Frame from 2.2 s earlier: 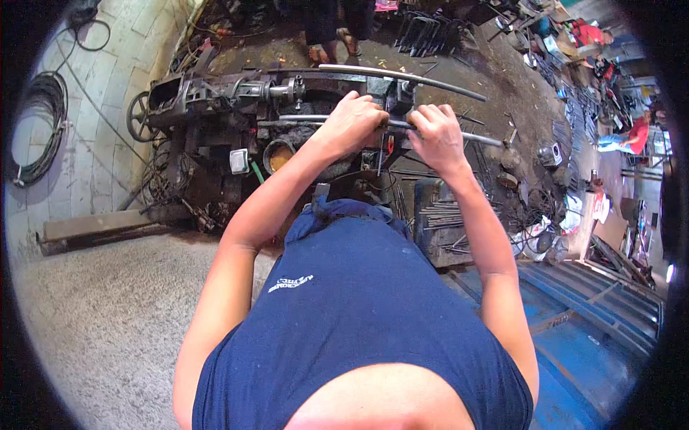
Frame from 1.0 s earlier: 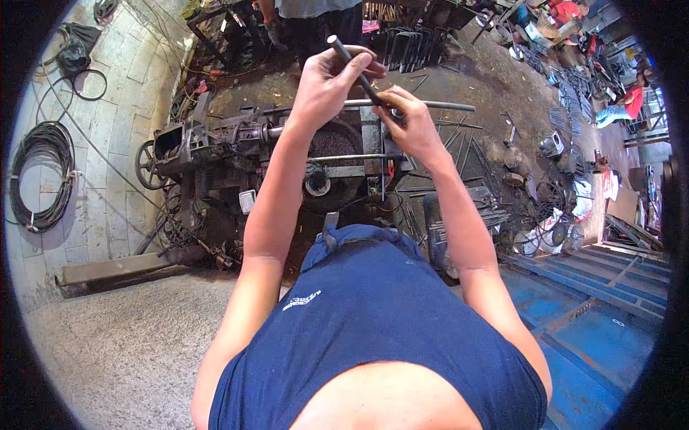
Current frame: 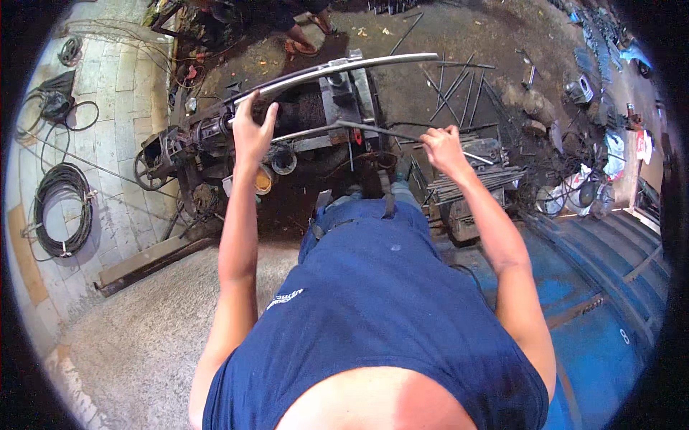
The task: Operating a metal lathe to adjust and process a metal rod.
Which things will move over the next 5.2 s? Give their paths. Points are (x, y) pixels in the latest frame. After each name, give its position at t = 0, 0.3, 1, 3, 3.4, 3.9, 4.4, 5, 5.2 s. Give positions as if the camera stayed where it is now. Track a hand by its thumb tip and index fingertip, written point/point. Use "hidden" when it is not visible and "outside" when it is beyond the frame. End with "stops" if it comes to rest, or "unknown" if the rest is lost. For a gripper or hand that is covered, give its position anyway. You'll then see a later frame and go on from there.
thin steel rod: (415, 139) (452, 118) (430, 89) (338, 88) (342, 87) (344, 87) (344, 88) (337, 88) (337, 88)
left hand: (275, 106)/(257, 92) (305, 90)/(297, 79) (296, 91)/(293, 82) (295, 100)/(301, 97) (299, 98)/(306, 97) (309, 98)/(312, 100) (309, 97)/(309, 99) (281, 152)/(284, 151) (260, 205)/(263, 203)
right hand: (426, 146)/(425, 142) (455, 127)/(452, 125) (425, 96)/(421, 98) (363, 97)/(360, 95) (363, 97)/(360, 95) (368, 115)/(372, 113) (376, 118)/(379, 115) (382, 114)/(391, 98) (283, 121)/(292, 117)

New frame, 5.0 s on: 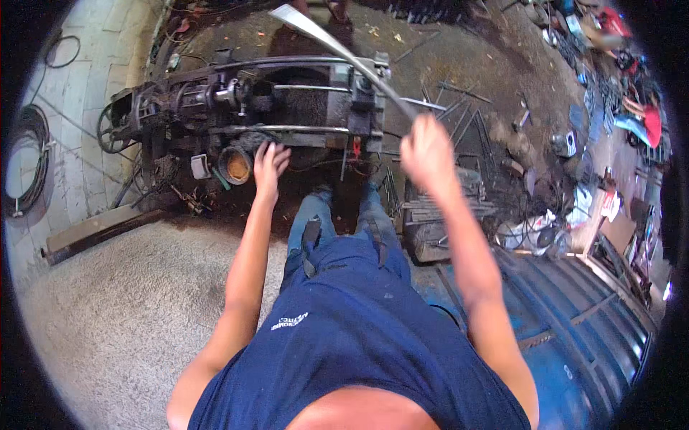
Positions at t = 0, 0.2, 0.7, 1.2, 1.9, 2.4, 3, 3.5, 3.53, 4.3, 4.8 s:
long steel clamp handle bar: (361, 67) (370, 75) (349, 89) (362, 67) (374, 77) (380, 82) (388, 105) (372, 81) (375, 83) stops
left hand: (270, 145)/(270, 142) (232, 198)/(234, 195) (218, 180)/(223, 175) (228, 165)/(229, 158) (300, 54)/(301, 49) (316, 40)/(292, 45) (345, 12)/(333, 12) (343, 21)/(331, 24) (346, 21)/(333, 24) (275, 76)/(267, 51) (209, 246)/(208, 242)
right hand: (405, 137)/(419, 123) (292, 115)/(301, 111) (360, 48)/(361, 43) (439, 104)/(443, 106) (473, 117)/(461, 126) (474, 127)/(458, 131) (444, 190)/(426, 187) (445, 184)/(430, 186) (447, 184)/(432, 187) (437, 183)/(426, 174) (364, 169)/(359, 169)

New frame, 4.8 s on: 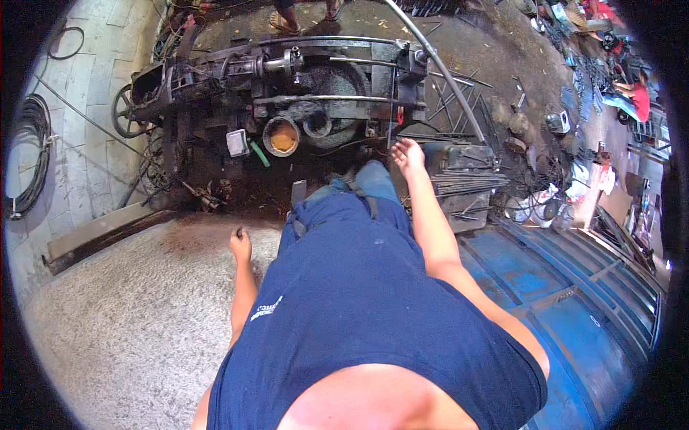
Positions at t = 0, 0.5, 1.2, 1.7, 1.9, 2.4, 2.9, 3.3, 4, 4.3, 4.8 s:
small wooden-handled brush: hidden (397, 114) (369, 111) (344, 91) (343, 71) (339, 71) (401, 136) (394, 118) hidden hidden hidden
slim dark metal hand tool: (390, 129) (390, 129) (390, 129) (390, 129) (390, 129) (390, 129) (390, 129) (391, 128) (395, 127) (392, 132) (222, 113)
left hand: (244, 229)/(242, 226) (269, 255)/(270, 254) (251, 218)/(252, 218) (241, 224)/(243, 225) (248, 235)/(250, 235) (237, 215)/(240, 217) (239, 218)/(241, 220) (225, 213)/(224, 213) (225, 196)/(221, 195) (211, 150)/(206, 146) (161, 126)/(160, 121)
right hand: (406, 139)/(401, 140) (396, 110)/(397, 120) (377, 129)/(371, 128) (347, 99)/(351, 105) (347, 78)/(350, 82) (345, 85)/(349, 91) (405, 147)/(396, 148) (389, 114)/(400, 128) (387, 139)/(389, 139) (393, 148)/(395, 149) (239, 115)/(248, 114)

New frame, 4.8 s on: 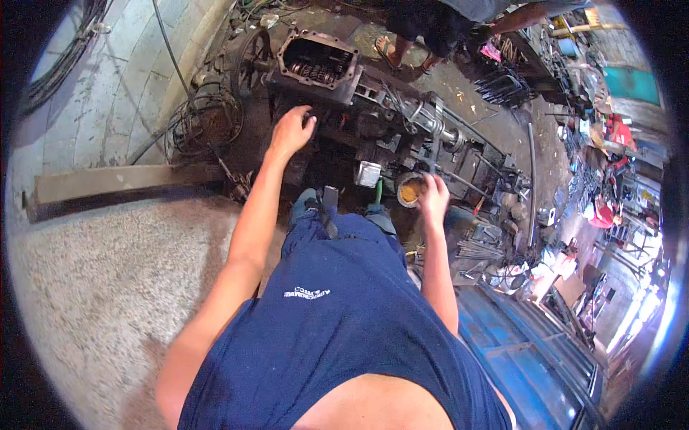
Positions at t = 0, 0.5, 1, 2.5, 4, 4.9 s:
slim dark metal hand tool: (433, 174) (346, 102) (339, 96) (314, 103) (468, 203) hidden
spoked metal pulley wheel: (254, 62) (261, 58) (257, 59) (253, 56) (278, 66) (278, 66)
left hand: (313, 118)/(307, 107) (259, 30)/(246, 24) (255, 44)/(251, 48) (251, 39)/(242, 49) (359, 201)/(348, 195) (423, 142)/(421, 136)
right hand: (429, 176)/(426, 175) (341, 117)/(349, 103) (334, 107)/(344, 94) (317, 94)/(320, 98) (465, 206)/(469, 205) (527, 189)/(521, 179)

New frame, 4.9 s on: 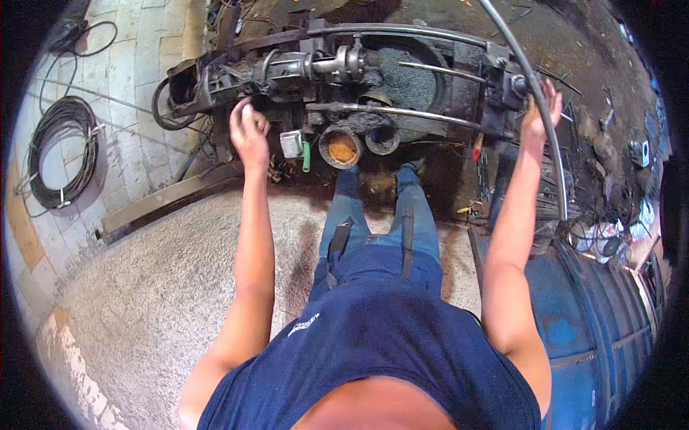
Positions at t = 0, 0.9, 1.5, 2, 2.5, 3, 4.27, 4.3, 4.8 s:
thin steel rod: (493, 83) (478, 79) (464, 77) (461, 74) (451, 71) (447, 71) (459, 80) stops
dark sliding carriage vise: (502, 95) (486, 87) (472, 85) (470, 83) (464, 79) (461, 79) (463, 90) stops
left hand: (247, 107)/(252, 99) (311, 28)/(311, 26) (311, 29)/(310, 25) (315, 29)/(318, 25) (312, 30)/(315, 31) (314, 26)/(313, 26) (305, 151)/(296, 141) (308, 157)/(299, 147) (316, 163)/(307, 152)
right hand: (561, 96)/(546, 80) (499, 59)/(496, 52) (491, 58)/(485, 49) (489, 58)/(486, 47) (496, 59)/(483, 49) (500, 64)/(482, 57) (464, 158)/(468, 160) (467, 157)/(472, 161) (476, 134)/(481, 140)

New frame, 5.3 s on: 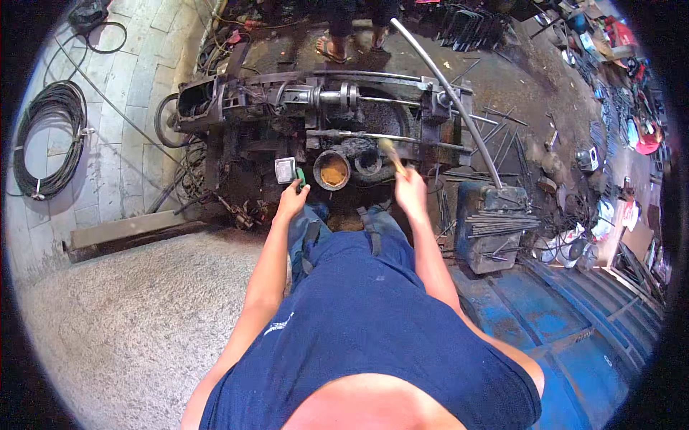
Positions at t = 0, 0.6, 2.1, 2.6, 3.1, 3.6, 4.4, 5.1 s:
small wooden-handled brush: (396, 160) (377, 143) (372, 131) (371, 133) (438, 181) (449, 154) (449, 139) (449, 139)
right hand: (401, 173)/(403, 172) (386, 159)/(388, 147) (374, 145)/(377, 139) (372, 145)/(377, 141) (438, 195)/(432, 195) (445, 160)/(441, 161) (420, 192)/(428, 185) (438, 79)/(452, 70)

